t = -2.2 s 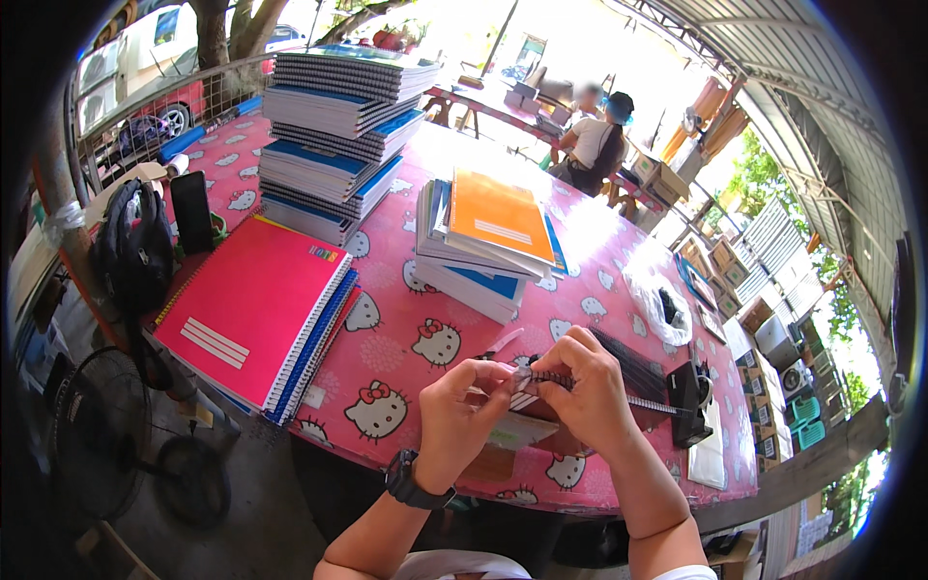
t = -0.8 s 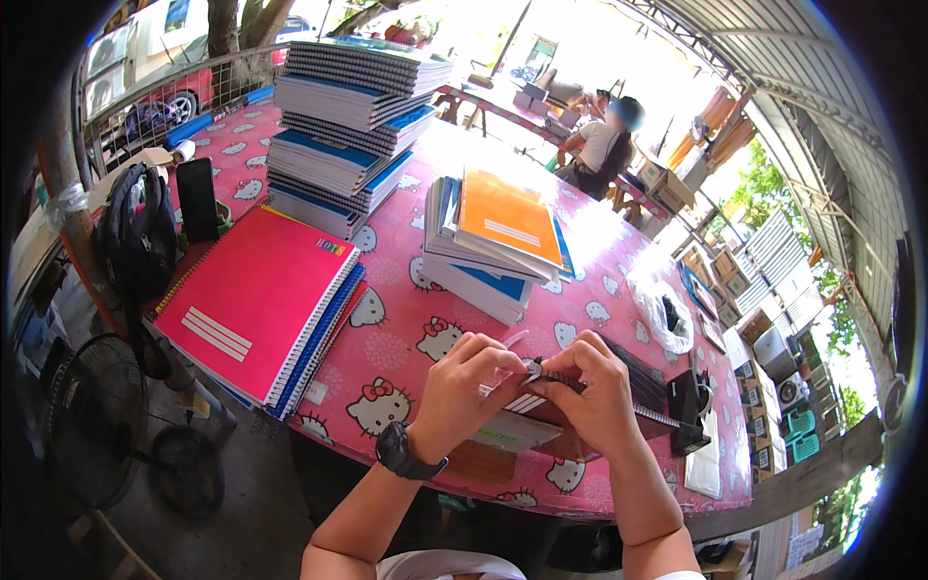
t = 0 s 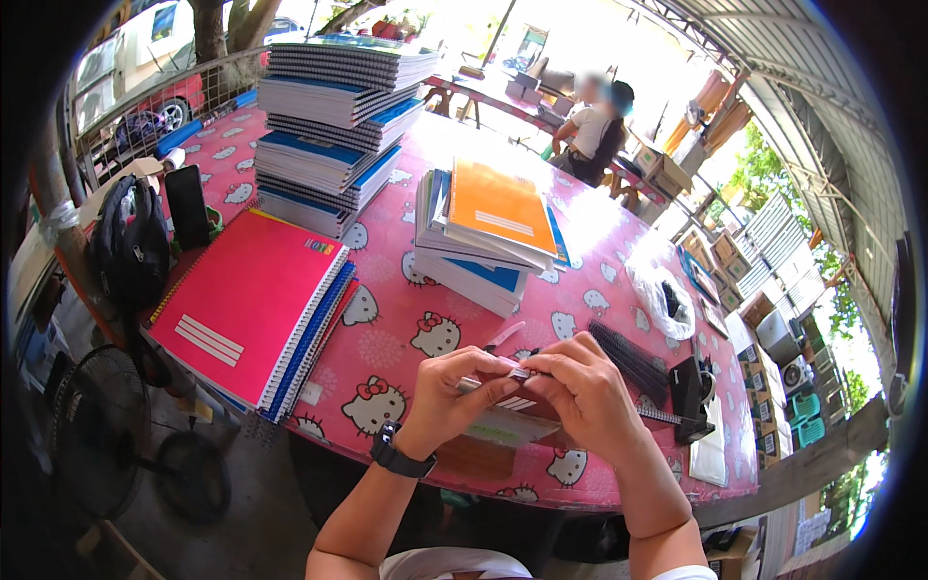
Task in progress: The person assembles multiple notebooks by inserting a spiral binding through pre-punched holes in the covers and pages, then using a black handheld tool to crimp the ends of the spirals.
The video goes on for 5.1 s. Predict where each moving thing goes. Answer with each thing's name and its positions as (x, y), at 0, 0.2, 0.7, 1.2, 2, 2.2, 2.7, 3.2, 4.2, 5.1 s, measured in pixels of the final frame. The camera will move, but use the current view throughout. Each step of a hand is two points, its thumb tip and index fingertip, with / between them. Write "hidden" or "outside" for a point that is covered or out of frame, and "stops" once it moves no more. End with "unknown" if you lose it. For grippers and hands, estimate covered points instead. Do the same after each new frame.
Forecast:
brown spiral notebook: (548, 406) (546, 407) (576, 405) (623, 398) (273, 277) (287, 264) (374, 298) stops
orange notebook: (500, 207) (500, 207) (500, 207) (500, 207) (500, 207) (500, 207) (500, 207) (503, 203) (521, 189) (570, 307)
left hand: (512, 384)/(512, 368) (510, 381)/(509, 370) (499, 380)/(495, 366) (486, 370)/(478, 361) (211, 41)/(205, 71) (338, 219)/(323, 220) (400, 207)/(393, 206) (528, 257)/(518, 237) (516, 185)/(505, 182) (431, 355)/(420, 317)
right hand: (530, 387)/(531, 367) (524, 391)/(521, 358) (514, 384)/(523, 361) (494, 383)/(502, 371) (622, 404)/(621, 398) (579, 405)/(578, 396) (575, 408)/(576, 400) (566, 410)/(568, 403) (574, 399)/(560, 395) (641, 378)/(636, 352)

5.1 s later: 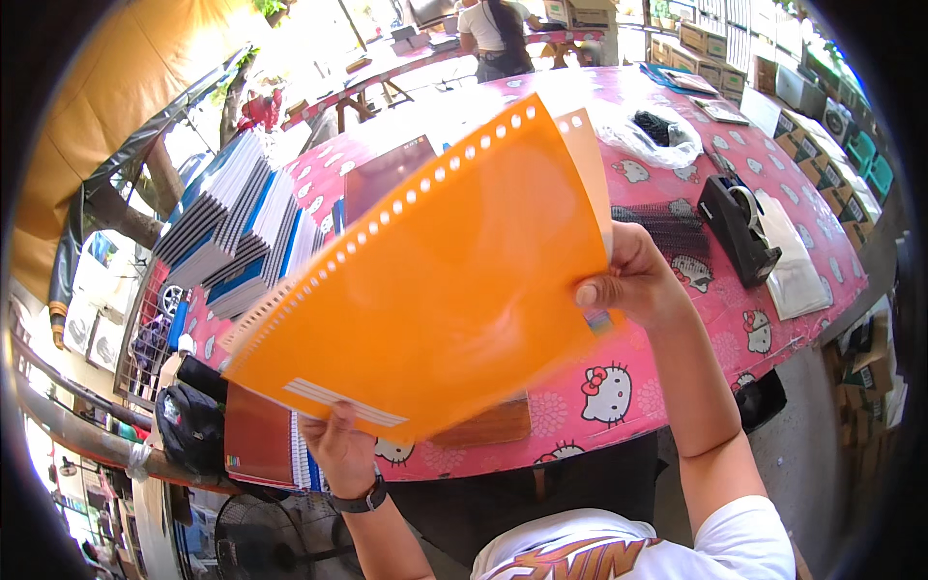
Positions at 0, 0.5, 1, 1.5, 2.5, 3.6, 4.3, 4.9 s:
orange notebook: (435, 283) (465, 326) (464, 353) (476, 319) (495, 320) (440, 361) (411, 369) (414, 364)
black spiral coil: (648, 289) (648, 289) (648, 289) hidden hidden (662, 295) (609, 311) (598, 365)
left hand: (340, 410)/(328, 380) (360, 369)/(343, 342) (349, 372)/(319, 344) (365, 354)/(334, 316) (395, 353)/(371, 318) (295, 357)/(293, 330) (549, 341)/(521, 324) (529, 375)/(529, 363)
right hand: (566, 312)/(546, 279) (555, 362)/(552, 349) (560, 370)/(556, 347) (567, 369)/(567, 350) (568, 377)/(570, 363) (600, 261)/(604, 262) (589, 331)/(559, 301) (580, 379)/(549, 361)

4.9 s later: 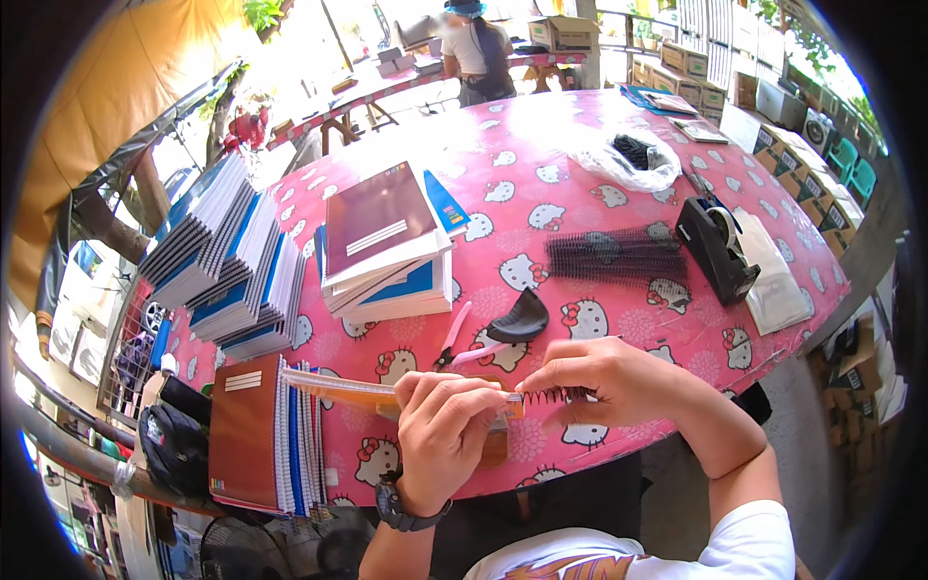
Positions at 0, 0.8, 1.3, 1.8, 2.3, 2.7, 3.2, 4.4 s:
orange notebook: (392, 394) (404, 385) (395, 389) (426, 384) (448, 382) (451, 369) (453, 367) (476, 385)
black handheld tool: (519, 319) (527, 324) (545, 393) (506, 359) (467, 330) (448, 337) (413, 328) (415, 318)
black spiral coil: (568, 394) (587, 427) (578, 428) (572, 410) (539, 378) (520, 385) (473, 366) (475, 396)
left hand: (504, 404)/(503, 392) (532, 410)/(518, 402) (489, 405)/(462, 392) (460, 387)/(425, 366) (455, 389)/(399, 341) (427, 384)/(351, 334) (327, 365)/(320, 341) (364, 371)/(325, 329)
right hand: (554, 405)/(523, 389) (531, 345)/(529, 314) (585, 391)/(531, 378) (536, 368)/(504, 357) (479, 352)/(469, 330) (448, 356)/(449, 334) (415, 349)/(407, 333) (416, 336)/(401, 314)

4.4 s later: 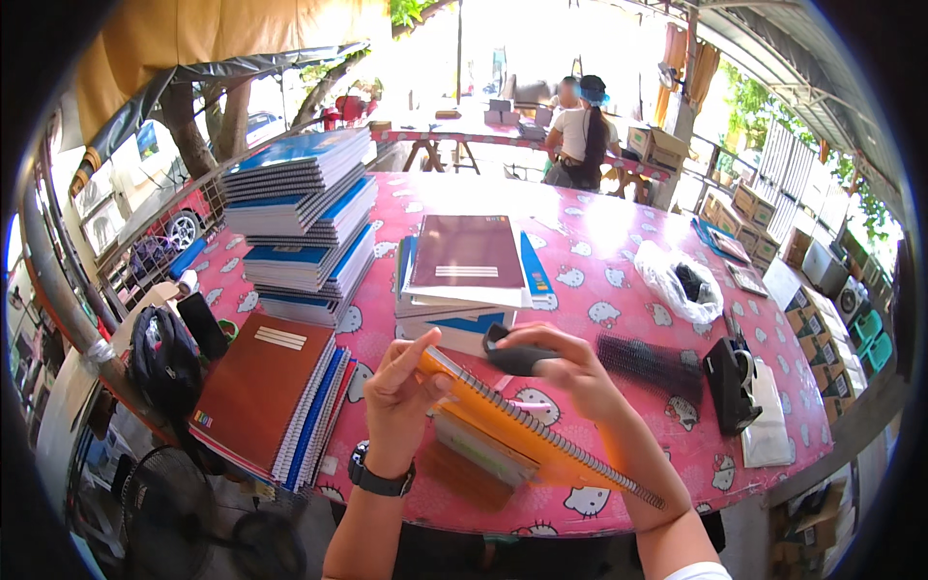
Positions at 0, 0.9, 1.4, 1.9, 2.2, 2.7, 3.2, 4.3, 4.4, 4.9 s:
orange notebook: (515, 432) (574, 460) (590, 481) (580, 463) (565, 425) (240, 383) (261, 388) stops
purple notebook: (467, 254) (467, 254) (467, 254) (467, 254) (467, 254) (467, 254) (467, 254) (472, 252) (471, 250) (537, 418)
black handheld tool: (516, 354) (568, 394) (568, 394) (568, 394) (568, 394) (568, 394) (568, 394) (576, 390) (576, 388) (602, 381)
black spiral coil: (548, 434) (638, 461) (632, 443) (625, 422) (620, 408) hidden hidden hidden hidden hidden
left hand: (456, 380)/(435, 329) (581, 418)/(602, 389) (622, 454)/(631, 439) (634, 455)/(631, 430) (496, 370)/(483, 357) (163, 406)/(169, 402) (198, 403)/(168, 391) (484, 313)/(488, 279) (479, 295)/(481, 277) (429, 410)/(433, 416)
right hand: (527, 368)/(506, 346) (627, 455)/(642, 401) (635, 462)/(652, 436) (643, 458)/(652, 441) (710, 418)/(717, 358) (593, 443)/(593, 433) (594, 423)/(592, 418) (568, 407)/(580, 382) (568, 405)/(579, 381) (611, 394)/(570, 394)

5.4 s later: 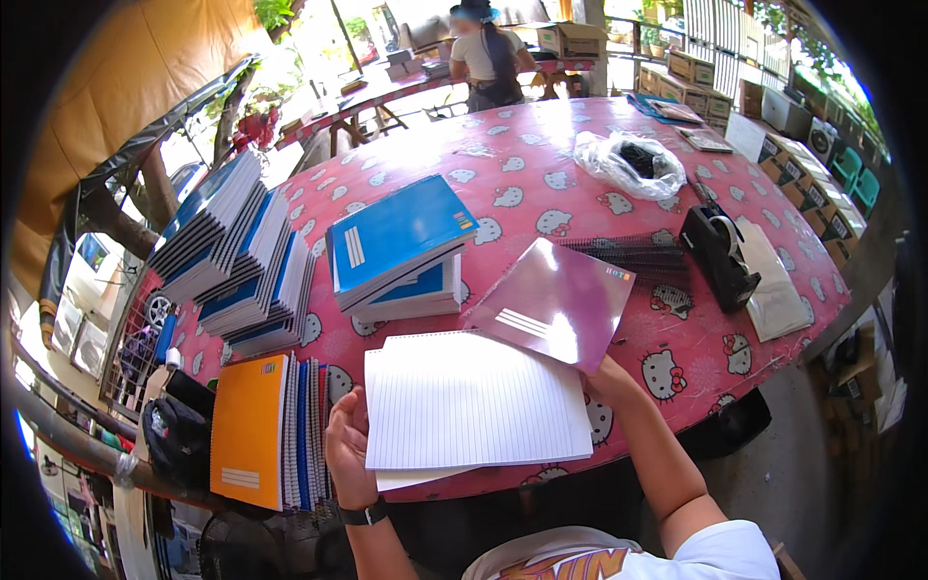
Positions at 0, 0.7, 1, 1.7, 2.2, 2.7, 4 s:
purple notebook: (500, 380) (501, 386) (494, 376) (534, 381) (531, 375) (433, 385) (418, 392)
left hand: (346, 422)/(359, 399) (389, 379)/(403, 372) (424, 404)/(394, 352) (408, 343)/(410, 287) (436, 315)/(442, 284) (360, 421)/(346, 386) (525, 386)/(508, 373)
right hand: (564, 350)/(551, 337) (497, 445)/(486, 424) (567, 377)/(600, 315) (563, 488)/(560, 481) (543, 475)/(540, 469) (533, 428)/(544, 377) (578, 386)/(553, 347)

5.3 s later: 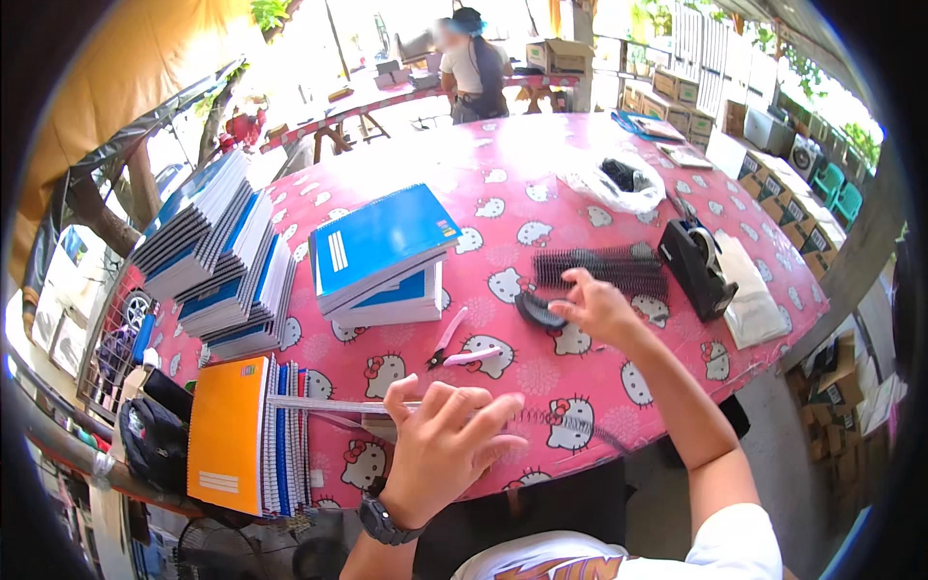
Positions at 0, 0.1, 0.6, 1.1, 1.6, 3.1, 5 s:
purple notebook: (374, 409) (372, 405) (376, 407) (370, 414) (371, 413) (403, 412) (437, 402)
black handheld tool: (539, 310) (543, 310) (668, 364) (574, 385) (529, 360) (471, 348) (378, 344)
black spiral coil: (571, 425) (568, 426) (573, 402) (604, 361) (568, 372) (476, 391) (457, 387)
left hand: (505, 421)/(499, 410) (514, 422)/(507, 409) (511, 396)/(500, 388) (509, 403)/(495, 393) (501, 393)/(480, 384) (332, 398)/(305, 389) (339, 387)/(319, 363)
right hand: (550, 325)/(556, 279) (547, 313)/(571, 274) (645, 380)/(614, 378) (573, 407)/(580, 365) (542, 369)/(522, 357) (464, 368)/(437, 359) (368, 363)/(370, 346)

